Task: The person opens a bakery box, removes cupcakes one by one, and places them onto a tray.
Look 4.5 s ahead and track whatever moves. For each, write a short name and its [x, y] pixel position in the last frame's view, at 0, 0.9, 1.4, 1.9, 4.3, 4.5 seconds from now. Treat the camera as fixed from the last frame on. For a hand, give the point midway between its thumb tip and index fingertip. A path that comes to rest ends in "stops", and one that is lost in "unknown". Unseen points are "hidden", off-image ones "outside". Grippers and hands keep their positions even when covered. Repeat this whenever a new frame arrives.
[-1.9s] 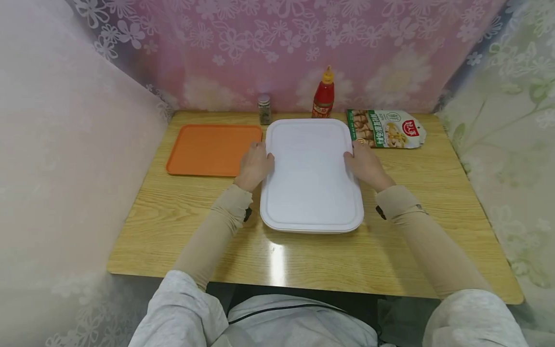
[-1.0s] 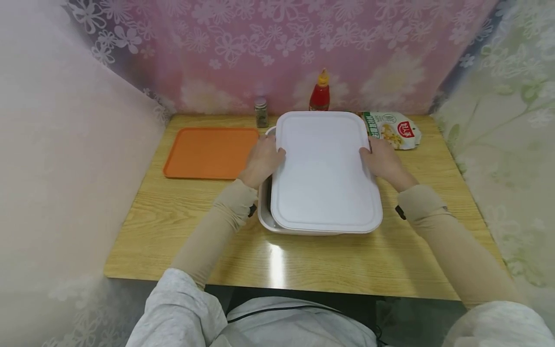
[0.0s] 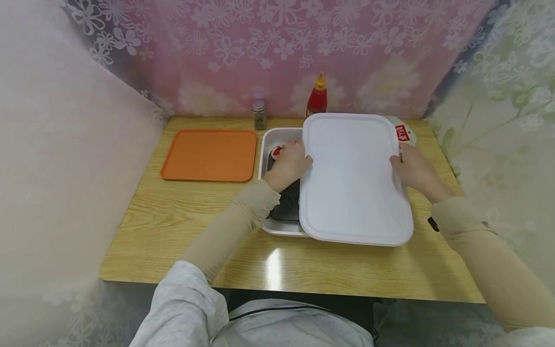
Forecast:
white rectangular box lid: [355, 176] [391, 183] [407, 192] [415, 198] [409, 216] [411, 218]
left hand: [311, 151] [345, 151] [368, 165] [374, 177] [386, 195] [391, 188]
right hand: [399, 149] [437, 154] [456, 166] [465, 172] [454, 193] [454, 188]

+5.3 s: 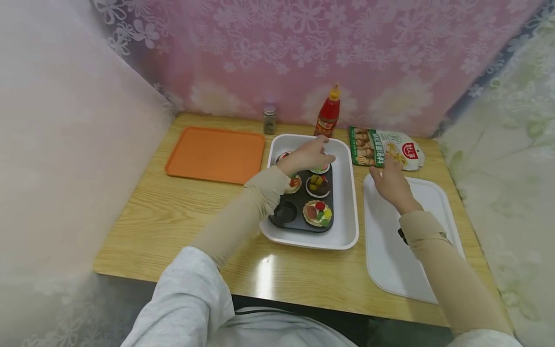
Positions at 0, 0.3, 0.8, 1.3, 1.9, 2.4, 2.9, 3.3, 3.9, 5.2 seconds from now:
white-frosted cupcake with red and green toppings: [284, 158] [284, 158] [284, 158] [294, 161] [294, 161] [294, 161] [292, 161] [292, 160] [294, 149] [244, 134]
left hand: [338, 149] [316, 148] [303, 150] [302, 155] [303, 162] [301, 164] [301, 166] [300, 164] [304, 150] [256, 136]
right hand: [385, 160] [365, 161] [354, 165] [352, 169] stops

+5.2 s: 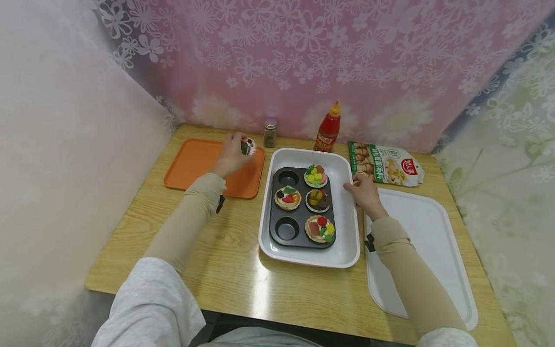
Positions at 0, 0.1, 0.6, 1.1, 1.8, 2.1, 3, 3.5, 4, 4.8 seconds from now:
white-frosted cupcake with red and green toppings: [245, 147] [237, 145] [219, 144] [209, 143] [204, 142] stops
left hand: [257, 148] [248, 146] [229, 144] [219, 143] [212, 142] [210, 142] [243, 131] [292, 160] [304, 183] [303, 202]

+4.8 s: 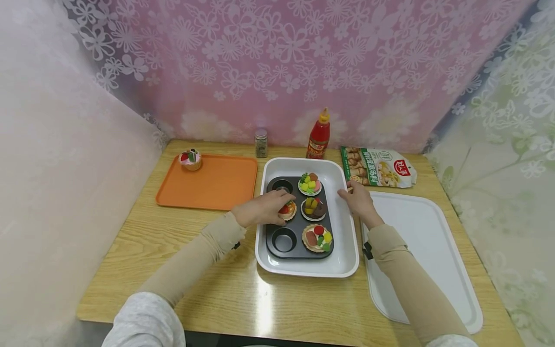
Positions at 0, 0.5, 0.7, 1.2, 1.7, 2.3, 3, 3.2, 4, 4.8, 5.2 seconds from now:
cream-frosted cupcake with berries and green leaf: [284, 209] [284, 209] [284, 208] [286, 202] [273, 180] [244, 165] [218, 157] stops
left hand: [297, 211] [296, 210] [296, 208] [299, 202] [285, 180] [256, 165] [230, 156] [228, 155] [228, 157] [254, 146] [295, 151]

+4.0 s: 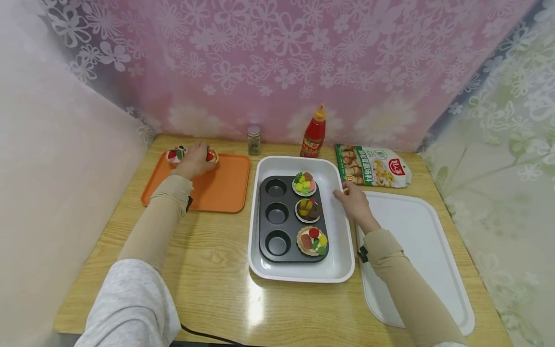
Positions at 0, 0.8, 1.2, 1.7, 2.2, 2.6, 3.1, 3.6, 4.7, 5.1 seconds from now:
pink-frosted cupcake with yellow and green fruit: [304, 183] [304, 183] [304, 183] [304, 183] [306, 184] [306, 185] [306, 184] [306, 178] [293, 163] [264, 155]
left hand: [219, 155] [247, 143] [290, 150] [316, 168] [319, 178] [317, 183] [316, 185] [317, 178] [304, 160] [275, 153]

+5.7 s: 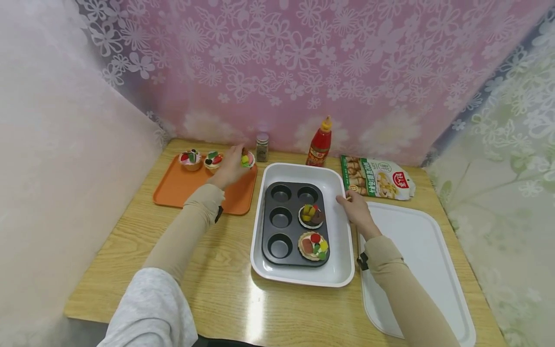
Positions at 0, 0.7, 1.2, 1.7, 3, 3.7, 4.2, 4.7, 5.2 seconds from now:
left hand: [255, 159] [252, 163] [252, 163] [272, 151] [327, 211] [323, 219] [322, 221] [322, 220] [325, 213]

